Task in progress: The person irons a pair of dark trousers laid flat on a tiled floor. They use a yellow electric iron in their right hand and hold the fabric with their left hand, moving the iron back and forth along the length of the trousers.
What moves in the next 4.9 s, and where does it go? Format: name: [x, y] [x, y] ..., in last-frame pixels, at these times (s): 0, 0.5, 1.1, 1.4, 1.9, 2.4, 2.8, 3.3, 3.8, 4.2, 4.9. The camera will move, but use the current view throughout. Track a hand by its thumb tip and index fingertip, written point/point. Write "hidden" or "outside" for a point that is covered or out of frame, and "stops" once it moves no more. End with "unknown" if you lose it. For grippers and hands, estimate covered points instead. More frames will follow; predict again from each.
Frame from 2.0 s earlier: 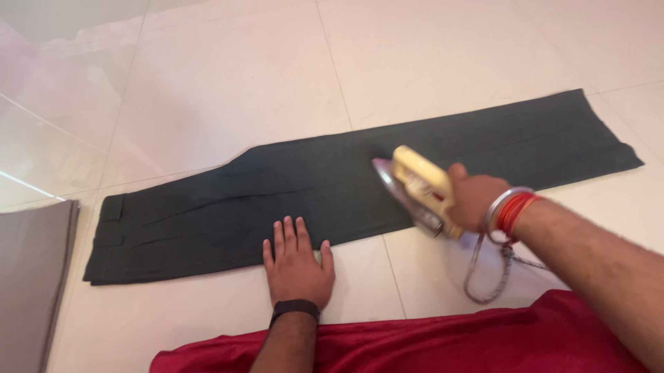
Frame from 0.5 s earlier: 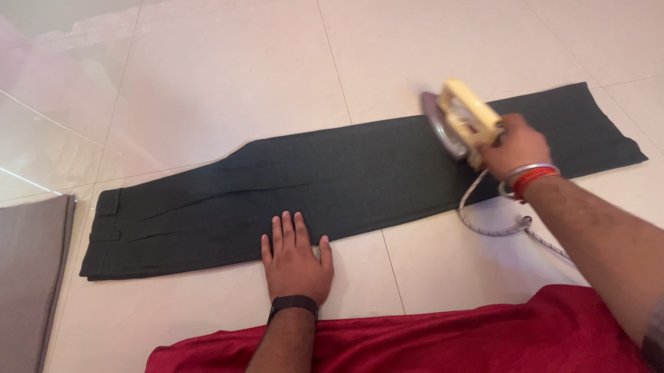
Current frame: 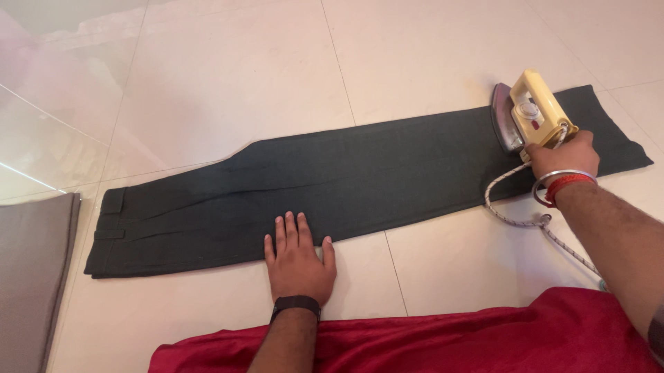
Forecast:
yellow electric iron: [529, 115] [390, 159] [510, 152] [608, 125] [616, 104] [373, 196] [363, 191] [364, 191] [358, 198] stops
right hand: [530, 145]/[570, 140] [422, 181]/[446, 157] [536, 190]/[558, 183] [589, 165]/[627, 157] [600, 152]/[652, 138] [416, 216]/[430, 186] [398, 219]/[412, 191] [394, 227]/[411, 200] [377, 244]/[398, 212] [375, 240]/[395, 212] [381, 243]/[399, 213]

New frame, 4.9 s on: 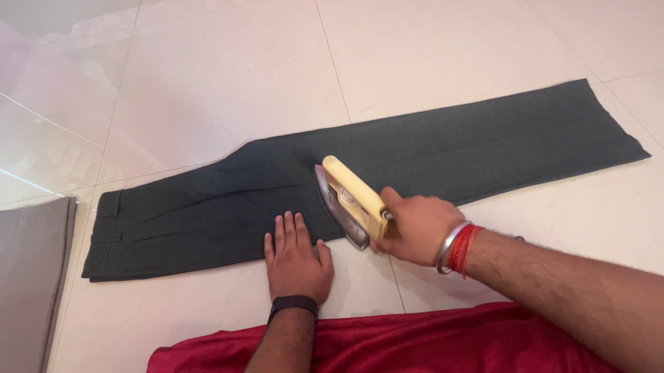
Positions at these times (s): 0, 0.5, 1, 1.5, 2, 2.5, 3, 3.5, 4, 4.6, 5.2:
yellow electric iron: [350, 202] [352, 195] [357, 196] [359, 200] [358, 202] [353, 203] [350, 205] [364, 186] [365, 173] [371, 173] [375, 169]
right hand: [376, 243]/[394, 213] [380, 234]/[395, 202] [389, 231]/[402, 202] [393, 236]/[403, 203] [392, 236]/[406, 207] [389, 237]/[403, 209] [389, 233]/[403, 205] [393, 221]/[410, 191] [387, 218]/[393, 150] [387, 217]/[385, 153] [396, 209]/[390, 150]

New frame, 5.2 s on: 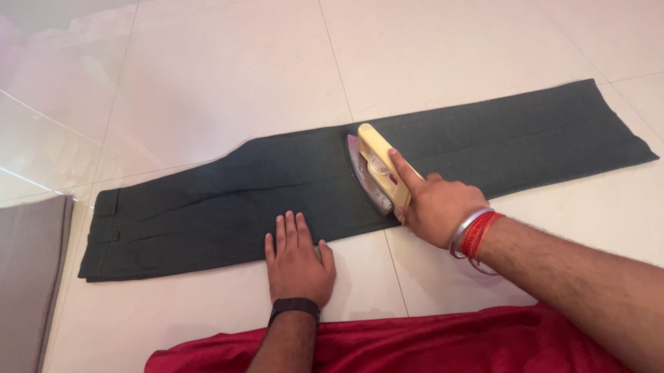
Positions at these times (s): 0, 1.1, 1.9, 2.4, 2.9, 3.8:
yellow electric iron: [379, 170] [387, 175] [374, 189] [368, 188] [378, 179] [360, 186]
right hand: [400, 211]/[395, 151] [411, 222]/[404, 153] [390, 238]/[391, 163] [388, 236]/[385, 165] [404, 223]/[394, 154] [389, 223]/[379, 161]

